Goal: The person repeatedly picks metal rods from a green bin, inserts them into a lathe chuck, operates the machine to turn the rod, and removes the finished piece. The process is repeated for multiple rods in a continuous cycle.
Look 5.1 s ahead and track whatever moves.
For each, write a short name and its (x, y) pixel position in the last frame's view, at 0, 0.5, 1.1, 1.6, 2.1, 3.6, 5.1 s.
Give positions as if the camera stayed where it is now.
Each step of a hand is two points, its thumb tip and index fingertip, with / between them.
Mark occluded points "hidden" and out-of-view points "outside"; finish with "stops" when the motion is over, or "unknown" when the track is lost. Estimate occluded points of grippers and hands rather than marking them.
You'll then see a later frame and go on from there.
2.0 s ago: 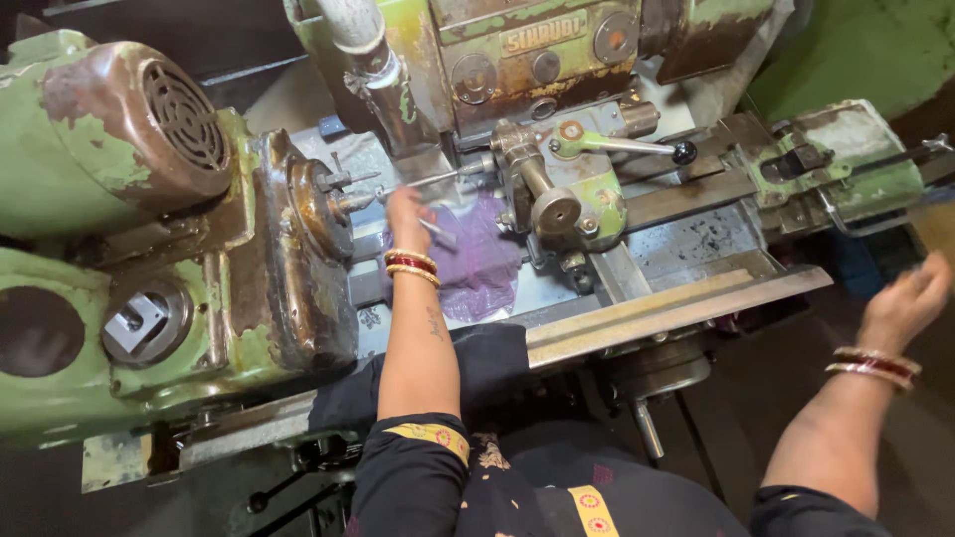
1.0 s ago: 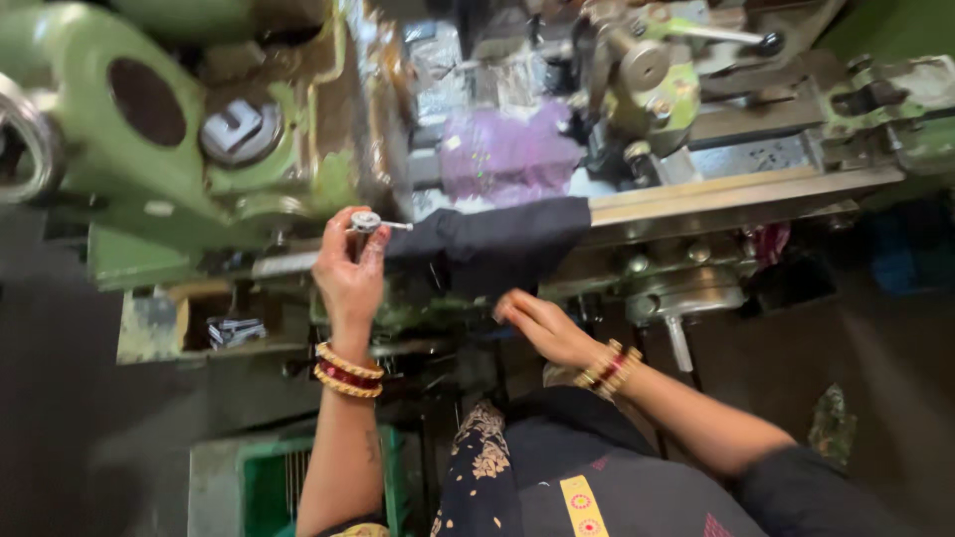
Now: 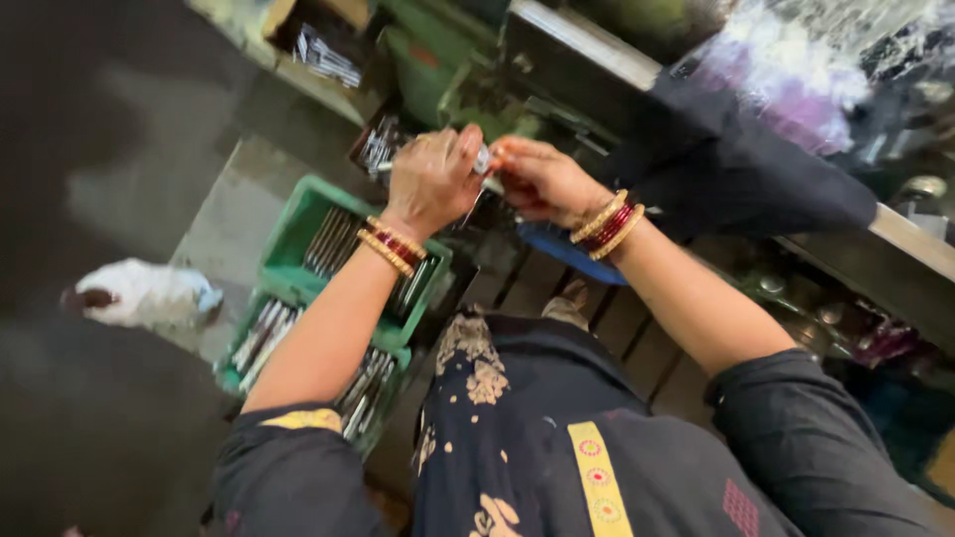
steel rod: (425, 164) (425, 235) (273, 325) (292, 343) hidden hidden hidden
steel rod: hidden hidden hidden hidden (372, 175) (532, 149) (735, 156)
metal lathe dog with pin: (483, 158) (496, 98) (523, 107) (522, 113) (464, 134) (538, 135) (762, 136)
left hand: (489, 164)/(479, 131) (438, 227)/(419, 228) (294, 313)/(284, 307) (305, 338)/(294, 326) (365, 185)/(365, 155) (553, 152)/(544, 115) (775, 140)/(731, 140)
right hand: (504, 162)/(500, 171) (523, 110)/(518, 113) (544, 116)/(545, 130) (540, 124)/(540, 141) (492, 144)/(488, 161) (550, 129)/(544, 148) (779, 153)/(756, 164)

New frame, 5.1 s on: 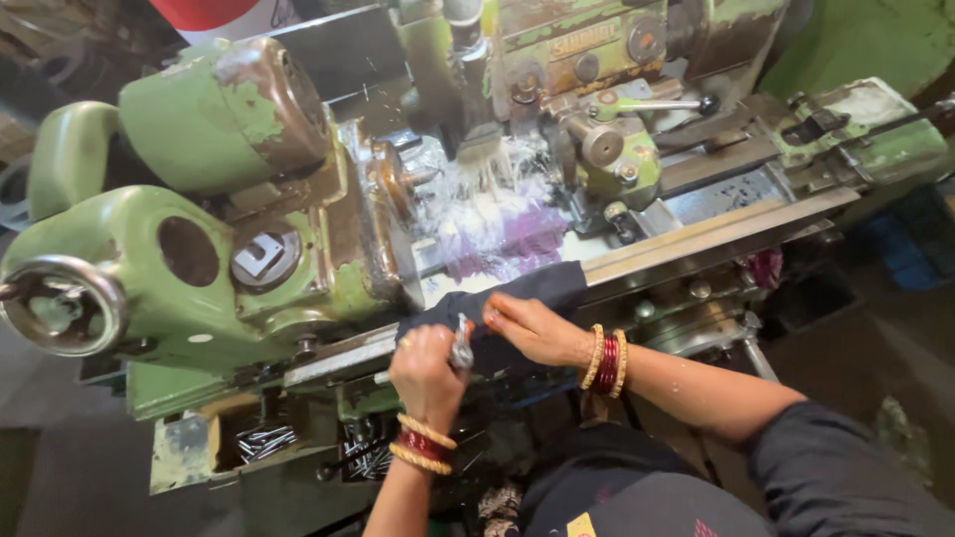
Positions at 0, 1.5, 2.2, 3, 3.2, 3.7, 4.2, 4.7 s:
steel rod: (461, 354) (489, 274) (471, 216) (502, 182) (503, 183) (499, 181) (496, 180) (479, 175)
metal lathe dog with pin: (463, 331) (491, 272) (474, 211) hidden hidden hidden hidden (441, 169)
tailstock lever with black knob: (660, 104) (660, 104) (660, 104) (656, 115) (652, 116) (655, 118) (651, 119) (649, 124)
left hand: (471, 326)/(450, 350) (495, 273)/(478, 276) (489, 207)/(469, 223) (465, 149)/(474, 154) (469, 150)/(470, 155) (465, 155)/(468, 159) (462, 156)/(468, 160) (442, 153)/(450, 156)
right hand: (491, 317)/(493, 326) (517, 258)/(523, 252) (554, 190)/(553, 187) (703, 117)/(695, 105) (700, 131)/(686, 109) (694, 124)/(686, 111) (694, 125)/(685, 111) (684, 120)/(688, 126)

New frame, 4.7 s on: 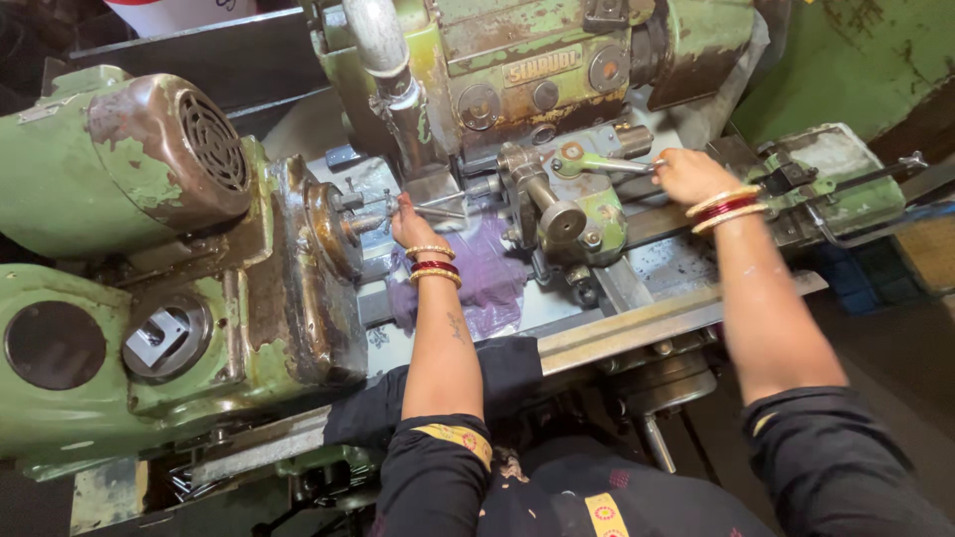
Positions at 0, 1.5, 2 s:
steel rod: (433, 201) (430, 226) hidden
left hand: (395, 187)/(404, 189) (391, 197)/(395, 193) (475, 219)/(456, 234)
right hand: (659, 169)/(662, 174) (658, 178)/(661, 160) (861, 296)/(866, 284)

